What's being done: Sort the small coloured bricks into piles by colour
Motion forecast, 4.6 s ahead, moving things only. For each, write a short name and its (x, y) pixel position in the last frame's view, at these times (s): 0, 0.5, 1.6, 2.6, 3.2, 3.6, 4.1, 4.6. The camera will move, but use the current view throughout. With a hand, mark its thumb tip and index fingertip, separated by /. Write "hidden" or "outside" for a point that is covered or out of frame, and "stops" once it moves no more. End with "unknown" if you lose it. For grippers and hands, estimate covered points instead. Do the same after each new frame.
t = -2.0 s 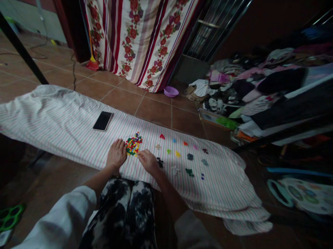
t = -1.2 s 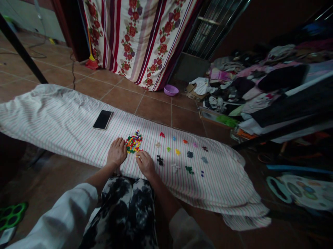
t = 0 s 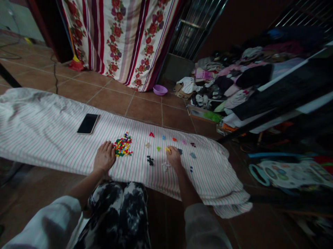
small yellow brick: hidden hidden hidden (129, 153) (169, 147) stops
right hand: (168, 150)/(166, 147) (168, 151)/(166, 146) (131, 156)/(128, 154) (130, 156)/(129, 155) (170, 149)/(168, 148) (171, 149)/(167, 148) (170, 148)/(167, 146) (171, 150)/(166, 147)

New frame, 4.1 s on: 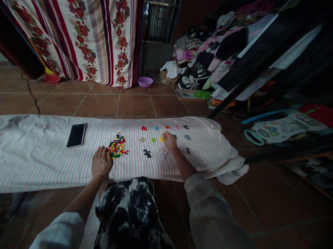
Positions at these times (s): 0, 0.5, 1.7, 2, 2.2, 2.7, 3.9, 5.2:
small yellow brick: hidden hidden hidden hidden (121, 156) (120, 155) (146, 137) hidden
right hand: (164, 137)/(162, 135) (166, 139)/(161, 137) (123, 155)/(122, 154) (122, 156)/(121, 155) (121, 156)/(121, 155) (120, 158)/(120, 158) (146, 139)/(144, 139) (131, 148)/(128, 147)

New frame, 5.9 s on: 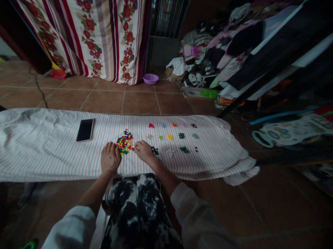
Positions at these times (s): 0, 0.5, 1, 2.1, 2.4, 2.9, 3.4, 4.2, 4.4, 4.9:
small red brick: (135, 147) (136, 145) (137, 145) (167, 128) (161, 125) hidden hidden hidden hidden hidden
right hand: (136, 148)/(135, 148) (137, 148)/(136, 147) (139, 148)/(136, 147) (167, 130)/(165, 128) (161, 127)/(159, 126) unknown

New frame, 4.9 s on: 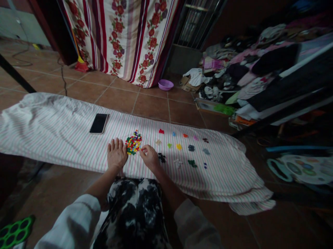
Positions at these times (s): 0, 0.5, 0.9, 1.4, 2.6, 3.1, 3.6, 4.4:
small red brick: (142, 149) (154, 138) (164, 132) (163, 130) hidden hidden hidden hidden
small red brick: hidden hidden hidden hidden hidden (140, 143) (140, 143) (165, 131)
right hand: (142, 151)/(142, 151) (153, 143)/(151, 140) (165, 133)/(163, 131) (165, 130)/(162, 129) (141, 148)/(138, 148) (139, 148)/(138, 147) (142, 146)/(140, 145) (167, 131)/(165, 130)

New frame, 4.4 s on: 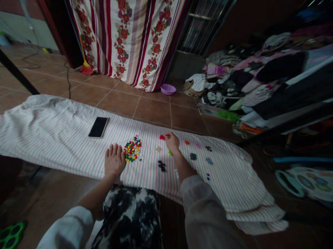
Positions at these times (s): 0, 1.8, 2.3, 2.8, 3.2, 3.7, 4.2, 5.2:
small red brick: hidden hidden hidden (139, 155) (158, 142) (166, 138) hidden hidden
right hand: (167, 137)/(165, 136) (106, 187)/(104, 180) (136, 159)/(137, 158) (138, 158)/(137, 156) (159, 144)/(157, 143) (167, 139)/(165, 138) unknown

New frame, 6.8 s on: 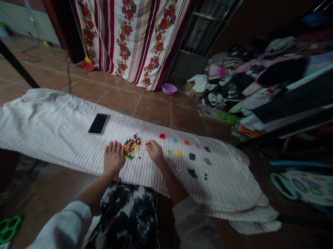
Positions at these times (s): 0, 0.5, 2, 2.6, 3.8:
small red brick: (147, 144) (167, 135) hidden hidden hidden
small red brick: hidden hidden hidden (132, 141) (154, 137)
right hand: (148, 146)/(146, 145) (168, 136)/(166, 135) (141, 142)/(138, 142) (134, 146)/(130, 144) (155, 139)/(154, 138)

